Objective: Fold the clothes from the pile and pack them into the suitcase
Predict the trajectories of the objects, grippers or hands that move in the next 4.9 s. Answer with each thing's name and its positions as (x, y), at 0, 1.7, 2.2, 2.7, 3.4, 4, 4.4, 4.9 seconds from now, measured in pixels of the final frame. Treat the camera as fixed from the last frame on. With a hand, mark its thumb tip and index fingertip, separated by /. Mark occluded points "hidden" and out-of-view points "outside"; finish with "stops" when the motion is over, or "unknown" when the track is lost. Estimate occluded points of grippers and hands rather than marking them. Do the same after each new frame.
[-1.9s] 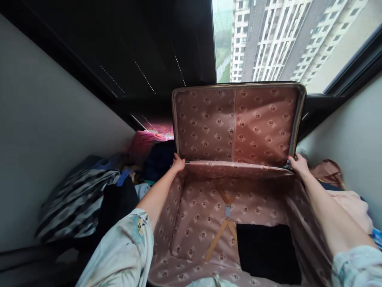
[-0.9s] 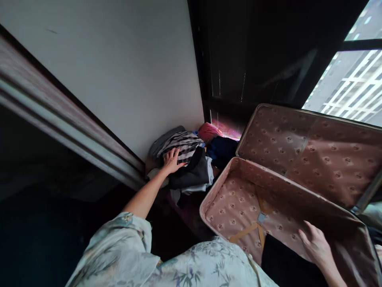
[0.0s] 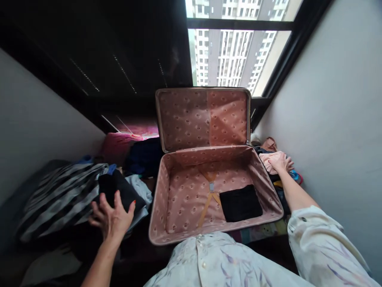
pale pink garment: (273, 162) (299, 176) (237, 201) (205, 208) (187, 212) (148, 246) (152, 245) (174, 217)
navy folded garment: (263, 151) (263, 151) (274, 160) (273, 154) (248, 158) (185, 179) stops
right hand: (268, 160)/(280, 155) (306, 169)/(312, 167) (271, 157)/(274, 156) (280, 149)/(280, 147) (255, 152)/(255, 150) (195, 174)/(201, 167) (191, 183)/(196, 173) (187, 192)/(186, 193)

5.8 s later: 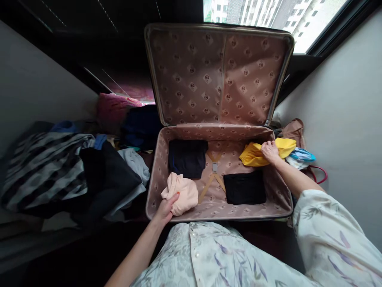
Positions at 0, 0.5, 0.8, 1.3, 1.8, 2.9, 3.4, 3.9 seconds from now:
pale pink garment: (181, 194) (219, 174) (242, 183) stops
yellow garment: (267, 151) (268, 148) (270, 160) (216, 175) (191, 196) (189, 188) (190, 188) (191, 194)
left hand: (181, 194)/(179, 189) (222, 179)/(223, 171) (242, 185)/(244, 176) (198, 158)/(199, 148) (179, 196)/(179, 176) (176, 205)/(176, 208) unknown
right hand: (259, 148)/(256, 146) (278, 149)/(277, 145) (278, 163)/(278, 151) (235, 181)/(235, 161) (215, 188)/(215, 162) unknown

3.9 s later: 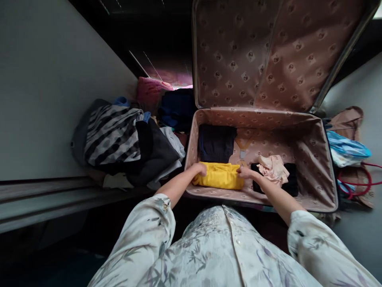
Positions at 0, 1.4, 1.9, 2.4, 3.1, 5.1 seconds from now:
pale pink garment: (273, 170) (273, 170) (273, 170) (273, 170) (273, 170) (261, 176)
yellow garment: (218, 175) (219, 172) (223, 157) (222, 169) (219, 168) (220, 172)
right hand: (233, 170)/(234, 167) (239, 168)/(237, 168) (235, 162)/(233, 159) (235, 174)/(237, 162) (228, 184)/(224, 182) (297, 172)/(289, 169)

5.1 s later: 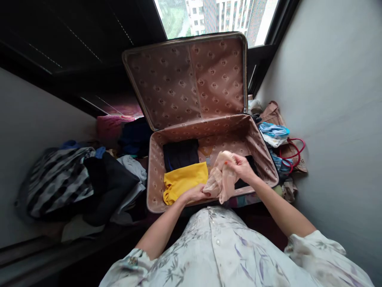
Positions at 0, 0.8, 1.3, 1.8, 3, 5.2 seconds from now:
pale pink garment: (222, 175) (222, 171) (214, 161) (214, 165) (221, 145) (207, 147)
black and white striped garment: (61, 180) (61, 180) (61, 180) (61, 180) (61, 180) (76, 176)
left hand: (210, 196)/(211, 196) (219, 153)/(219, 158) (201, 147)/(199, 153) (229, 176)/(231, 165) (193, 194)/(195, 192) (38, 166)/(43, 170)
right hand: (224, 163)/(224, 162) (227, 175)/(226, 168) (232, 161)/(237, 161) (214, 158)/(216, 162) (236, 137)/(236, 134) unknown

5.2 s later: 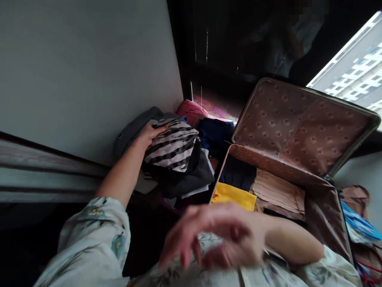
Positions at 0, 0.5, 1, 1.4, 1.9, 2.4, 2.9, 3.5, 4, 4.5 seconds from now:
black and white striped garment: (172, 144) (180, 167) (237, 211) (266, 208) (294, 201) (281, 193) (284, 194) (289, 198) stops
left hand: (168, 127)/(162, 128) (168, 171)/(165, 170) (216, 219)/(223, 203) (254, 211)/(251, 203) (280, 200)/(273, 184) (267, 224)/(273, 216) (260, 222)/(262, 218) (258, 227)/(257, 223) (232, 208)/(231, 203) (177, 175)/(169, 159)

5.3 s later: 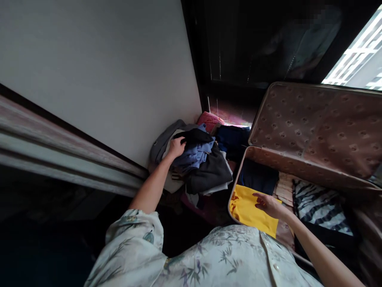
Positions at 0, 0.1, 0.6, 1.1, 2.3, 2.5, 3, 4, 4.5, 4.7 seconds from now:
black shorts with teal stripes: (191, 140) (192, 140) (242, 151) (316, 190) (338, 227) (326, 215) (303, 232) (298, 231) (307, 233) hidden
right hand: (257, 204)/(251, 196) (255, 202)/(249, 194) (261, 175)/(276, 152) (375, 198)/(363, 190) outside outside (352, 264)/(347, 256) (330, 261)/(321, 252) unknown

